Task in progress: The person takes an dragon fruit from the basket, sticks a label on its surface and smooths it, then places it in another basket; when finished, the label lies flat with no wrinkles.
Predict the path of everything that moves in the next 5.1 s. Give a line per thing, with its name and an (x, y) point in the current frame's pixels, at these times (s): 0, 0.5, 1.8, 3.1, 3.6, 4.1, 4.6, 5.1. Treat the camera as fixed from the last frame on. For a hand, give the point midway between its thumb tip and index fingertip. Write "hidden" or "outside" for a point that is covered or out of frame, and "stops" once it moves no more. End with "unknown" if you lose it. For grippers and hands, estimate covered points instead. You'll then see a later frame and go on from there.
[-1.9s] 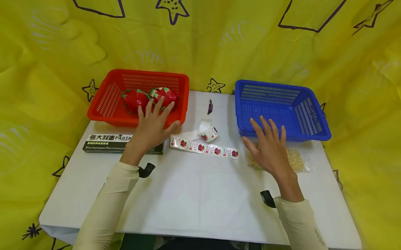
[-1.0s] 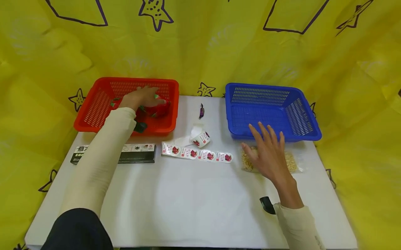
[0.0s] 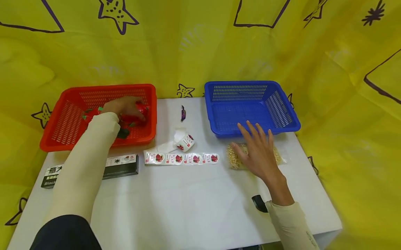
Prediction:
red dragon fruit with green leaves: (138, 112) (131, 104) (181, 167) (182, 165) (180, 161) stops
white dragon fruit label sticker: (211, 158) (211, 158) (211, 158) (204, 157) (204, 156) (206, 156) (199, 159) (185, 159)
left hand: (148, 113) (143, 108) (191, 170) (186, 162) (182, 161) (182, 161) (180, 158) (182, 157)
right hand: (239, 136) (234, 136) (211, 155) (207, 157) (208, 155) (210, 156) (203, 152) (188, 151)

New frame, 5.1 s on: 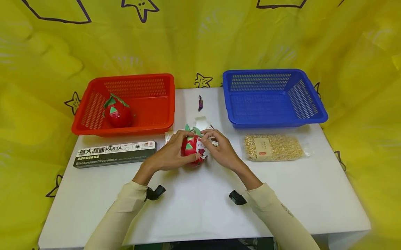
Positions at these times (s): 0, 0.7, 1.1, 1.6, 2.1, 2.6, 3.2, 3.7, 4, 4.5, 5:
red dragon fruit with green leaves: (194, 149) (192, 150) (193, 150) (192, 151) (191, 151) (191, 152) (190, 152) (191, 151) (190, 152) (191, 150) (222, 126)
white dragon fruit label sticker: (202, 149) (199, 149) (198, 149) (197, 150) (194, 149) (194, 150) (194, 151) (196, 149) (195, 151) (196, 149) (228, 126)
left hand: (199, 146) (196, 143) (196, 142) (195, 139) (194, 145) (194, 146) (193, 146) (186, 148) (186, 148) (186, 145) (199, 127)
right hand: (205, 141) (200, 138) (202, 147) (201, 148) (200, 148) (198, 147) (196, 146) (196, 144) (192, 145) (192, 140) (225, 116)

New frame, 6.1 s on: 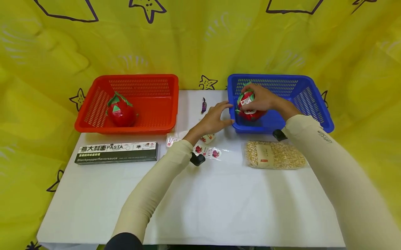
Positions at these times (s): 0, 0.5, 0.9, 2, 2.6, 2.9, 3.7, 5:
left hand: (236, 112) (237, 112) (237, 112) (237, 112) (230, 113) (221, 108) (191, 103) (138, 94)
right hand: (245, 100) (244, 101) (246, 99) (251, 98) (251, 98) (248, 101) (230, 100) (172, 111)

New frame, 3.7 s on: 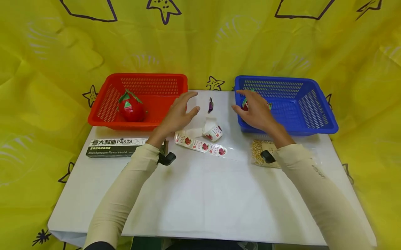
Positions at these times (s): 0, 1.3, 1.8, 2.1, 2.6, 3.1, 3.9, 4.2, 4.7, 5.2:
red dragon fruit with green leaves: (132, 109) (132, 109) (132, 109) (132, 110) (133, 110) (131, 110) (159, 115) (179, 152) (190, 156) (191, 157)
left hand: (201, 101) (149, 92) (140, 92) (141, 96) (142, 98) (140, 97) (171, 103) (195, 140) (203, 147) (201, 151)
right hand: (238, 99) (182, 109) (181, 110) (182, 110) (182, 110) (182, 110) (188, 112) (196, 113) (210, 128) (214, 146)

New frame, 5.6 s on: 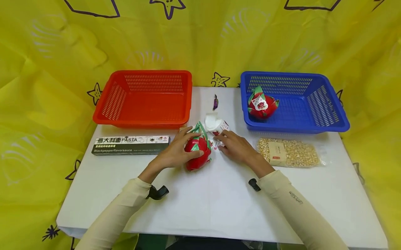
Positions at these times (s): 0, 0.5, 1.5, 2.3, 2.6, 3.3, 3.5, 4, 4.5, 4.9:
white dragon fruit label sticker: (221, 147) (219, 146) (218, 145) (204, 153) (203, 152) (203, 151) (202, 151) (201, 153) (202, 152) (199, 151)
left hand: (205, 144) (204, 146) (204, 147) (206, 147) (204, 142) (205, 149) (205, 143) (204, 143) (203, 147) (197, 143)
right hand: (220, 144) (222, 145) (221, 139) (209, 146) (214, 145) (212, 154) (212, 151) (210, 156) (212, 155) (205, 145)

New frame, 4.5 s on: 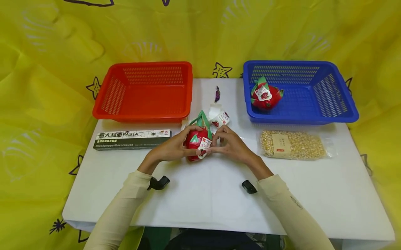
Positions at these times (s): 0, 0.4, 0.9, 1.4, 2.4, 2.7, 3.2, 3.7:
red dragon fruit with green leaves: (198, 142) (196, 141) (200, 139) (214, 128) (304, 83) (306, 88) (302, 95) (303, 100)
white dragon fruit label sticker: (204, 147) (201, 145) (205, 143) (222, 132) (310, 85) (309, 91) (301, 96) (307, 103)
left hand: (204, 141) (199, 138) (200, 131) (209, 120) (255, 103) stops
right hand: (214, 150) (207, 139) (203, 133) (217, 119) (308, 68) (308, 77) (299, 88) (300, 95)

